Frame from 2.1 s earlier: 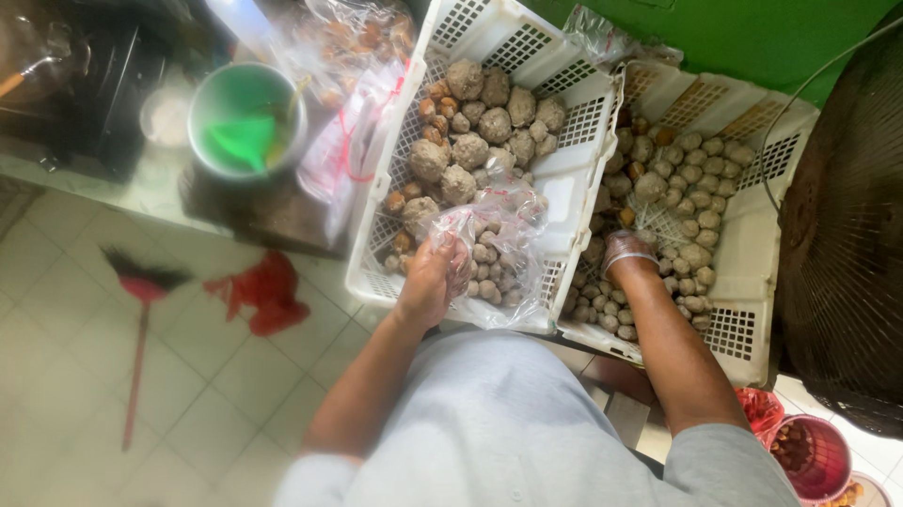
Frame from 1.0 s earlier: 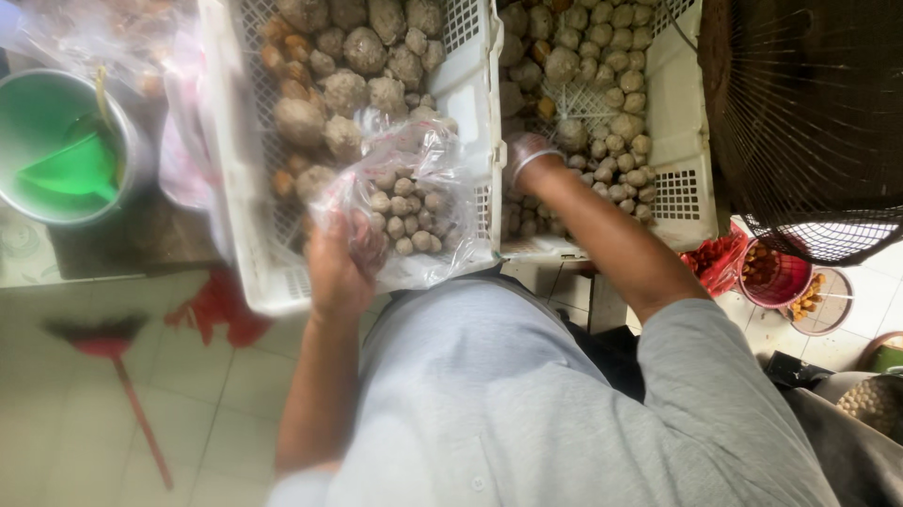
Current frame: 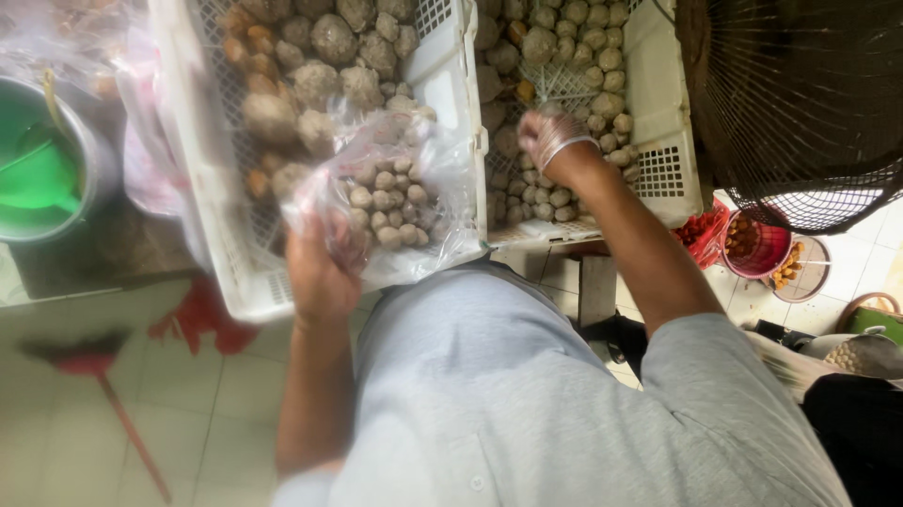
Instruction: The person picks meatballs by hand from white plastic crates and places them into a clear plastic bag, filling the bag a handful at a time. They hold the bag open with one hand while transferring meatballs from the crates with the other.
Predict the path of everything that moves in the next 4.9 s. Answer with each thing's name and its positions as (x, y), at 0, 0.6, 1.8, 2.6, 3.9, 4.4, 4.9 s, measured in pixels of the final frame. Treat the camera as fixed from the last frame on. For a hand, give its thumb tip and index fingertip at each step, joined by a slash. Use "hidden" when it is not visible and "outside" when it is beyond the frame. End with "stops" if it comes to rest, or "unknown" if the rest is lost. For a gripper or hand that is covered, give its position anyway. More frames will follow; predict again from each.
left hand: (307, 213)/(323, 180) (316, 209)/(340, 228) (319, 213)/(337, 193) (316, 214)/(331, 190) (315, 204)/(339, 219) (314, 212)/(328, 185) (321, 207)/(341, 217)
right hand: (518, 140)/(516, 138) (520, 165)/(520, 159) (475, 193)/(465, 179) (541, 169)/(546, 154) (549, 146)/(548, 136) (559, 119)/(561, 115) (508, 173)/(498, 155)

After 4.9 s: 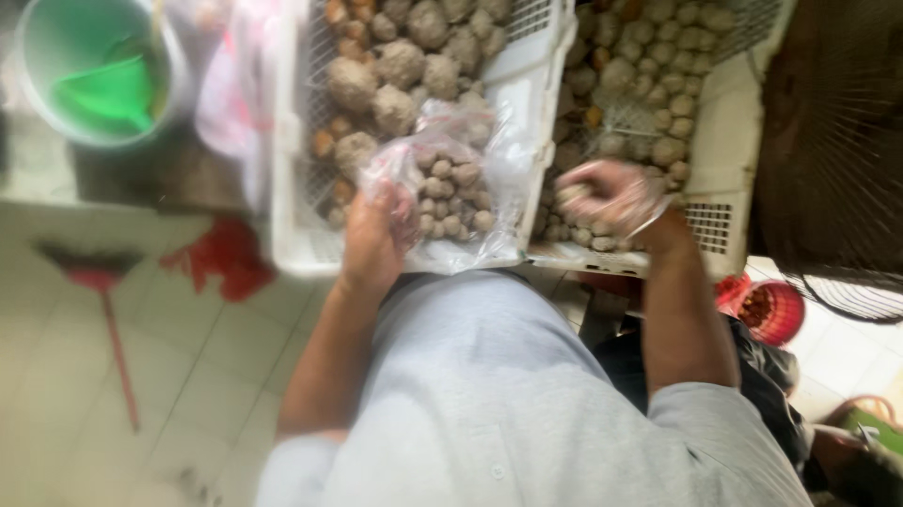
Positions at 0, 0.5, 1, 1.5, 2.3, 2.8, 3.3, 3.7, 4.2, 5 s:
left hand: (381, 184)/(395, 198) (378, 187)/(398, 166) (380, 188)/(399, 180) (379, 186)/(398, 183) (378, 191)/(401, 166) (378, 189)/(398, 185) (375, 189)/(397, 178) (379, 186)/(398, 202) (381, 185)/(397, 201) (379, 185)/(397, 210)
right hand: (566, 195)/(559, 175) (648, 159)/(641, 151) (557, 207)/(552, 174) (607, 186)/(603, 178) (613, 171)/(608, 158) (572, 206)/(567, 188) (602, 205)/(604, 203) (555, 208)/(553, 182) (593, 201)/(591, 194) (585, 202)/(571, 193)

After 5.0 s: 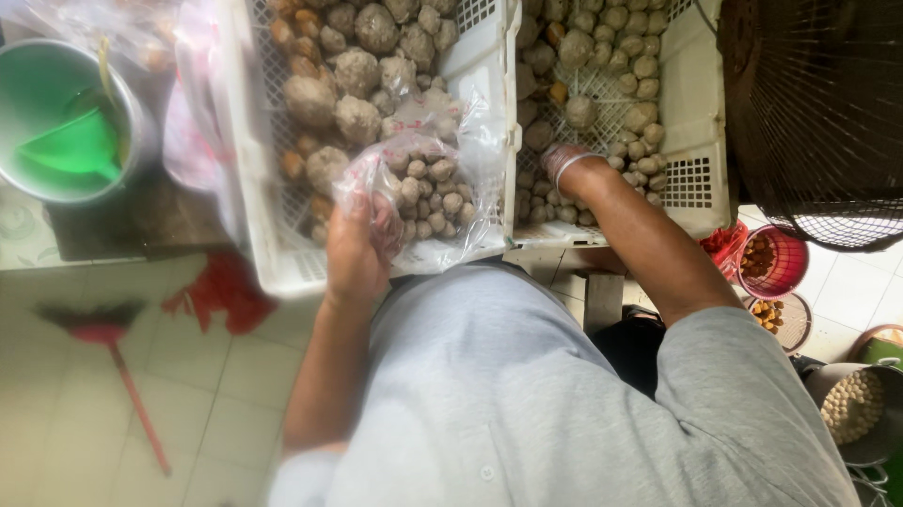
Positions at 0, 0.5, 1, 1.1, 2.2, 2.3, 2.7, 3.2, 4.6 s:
left hand: (356, 192)/(378, 214) (358, 193)/(380, 215) (360, 191)/(380, 213) (363, 190)/(380, 213) (360, 193)/(378, 202) (361, 191)/(379, 209) (356, 194)/(375, 202) (354, 199)/(372, 170) (352, 193)/(368, 161)
right hand: (566, 177)/(552, 170) (528, 154)/(526, 149) (545, 174)/(552, 171) (523, 174)/(532, 167) (528, 171)/(530, 168) (521, 197)/(513, 183) (513, 185)/(513, 167) (499, 198)/(491, 184) (616, 89)/(627, 74)

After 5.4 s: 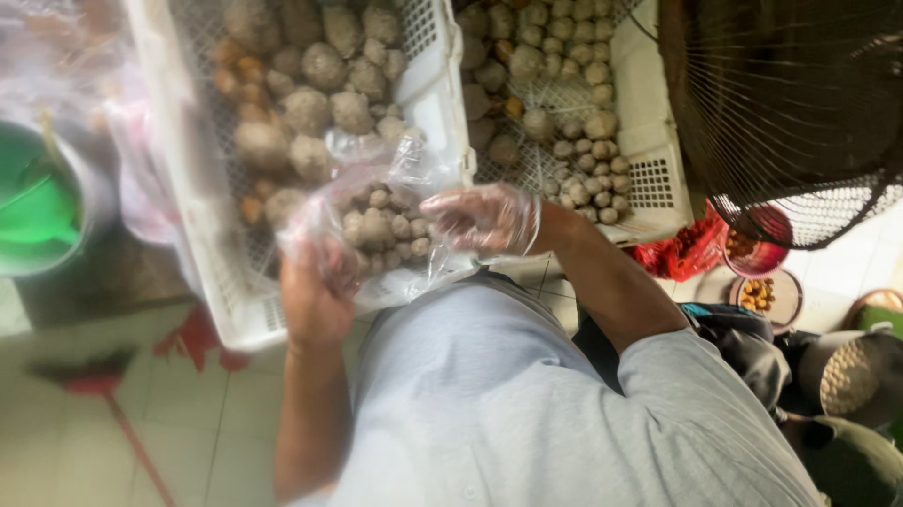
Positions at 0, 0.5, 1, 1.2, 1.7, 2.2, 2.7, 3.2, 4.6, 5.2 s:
left hand: (301, 241)/(319, 212) (305, 243)/(324, 218) (305, 242)/(322, 216) (306, 240)/(324, 219) (306, 239)/(323, 213) (304, 243)/(319, 212) (313, 237)/(333, 248) (305, 245)/(322, 218) (308, 239)/(327, 222) (309, 244)/(328, 222)
right hand: (461, 228)/(442, 200) (560, 166)/(552, 151) (475, 166)/(464, 165) (551, 124)/(551, 112) (486, 189)/(480, 175) (595, 163)/(585, 150) (561, 148)/(562, 131) (535, 135)/(535, 131) (515, 157)/(520, 146) (583, 196)/(572, 188)

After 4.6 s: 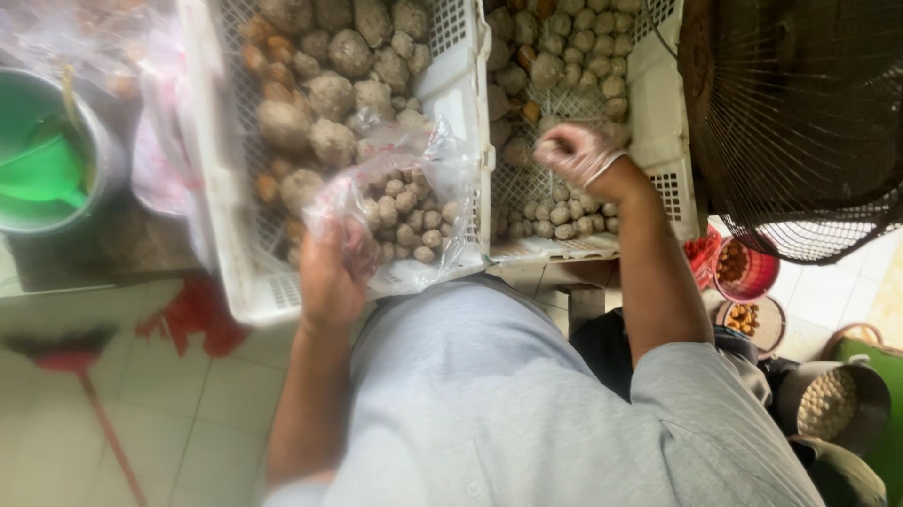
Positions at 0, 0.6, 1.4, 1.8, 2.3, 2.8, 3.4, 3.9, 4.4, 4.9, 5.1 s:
small grey meatball: hidden hidden hidden hidden hidden hidden hidden hidden hidden (541, 165) (423, 213)
left hand: (328, 219)/(347, 204) (330, 223)/(349, 204) (330, 222)/(348, 201) (332, 215)/(354, 237) (335, 217)/(348, 208) (329, 221)/(348, 206) (329, 222)/(349, 219) (329, 220)/(350, 214) (328, 222)/(346, 203) (330, 220)/(350, 215) (328, 222)/(348, 208)
right hand: (534, 158)/(539, 149) (591, 204)/(581, 197) (577, 192)/(577, 174) (581, 194)/(588, 188) (505, 216)/(501, 190) (584, 193)/(571, 180) (530, 157)/(524, 145) (556, 190)/(552, 183) (538, 156)/(532, 137) (533, 183)/(531, 166) (470, 218)/(457, 179)

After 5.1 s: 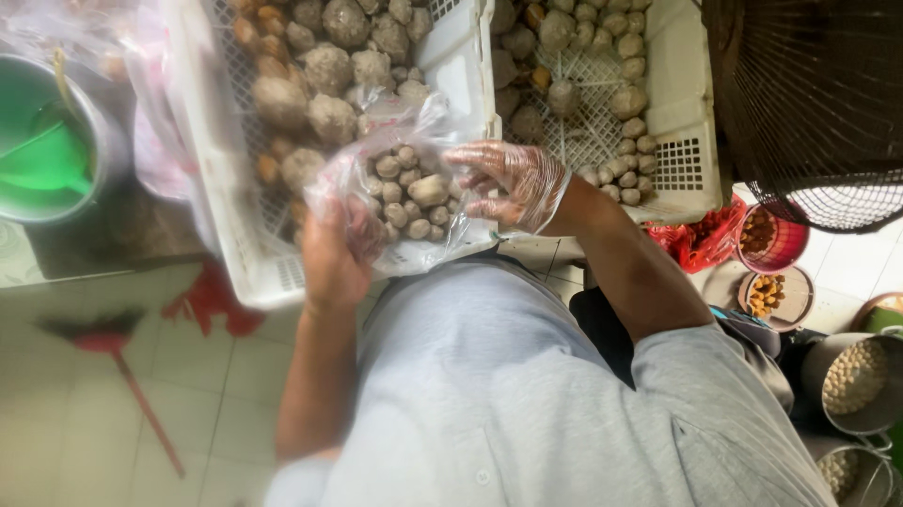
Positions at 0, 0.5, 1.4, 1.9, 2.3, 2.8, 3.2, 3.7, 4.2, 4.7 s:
left hand: (329, 201)/(349, 186) (330, 203)/(348, 179) (327, 200)/(350, 199) (327, 200)/(343, 174) (331, 198)/(352, 187) (338, 191)/(356, 209) (333, 194)/(355, 212) (335, 193)/(356, 216) (335, 197)/(354, 204) (338, 198)/(355, 195)
right hand: (477, 192)/(462, 151) (566, 207)/(547, 170) (569, 164)/(569, 152) (575, 109)/(572, 92) (557, 132)/(543, 118) (515, 167)/(508, 142) (587, 123)/(590, 105) (482, 202)/(464, 166) (553, 165)/(539, 158) (481, 224)/(462, 187)

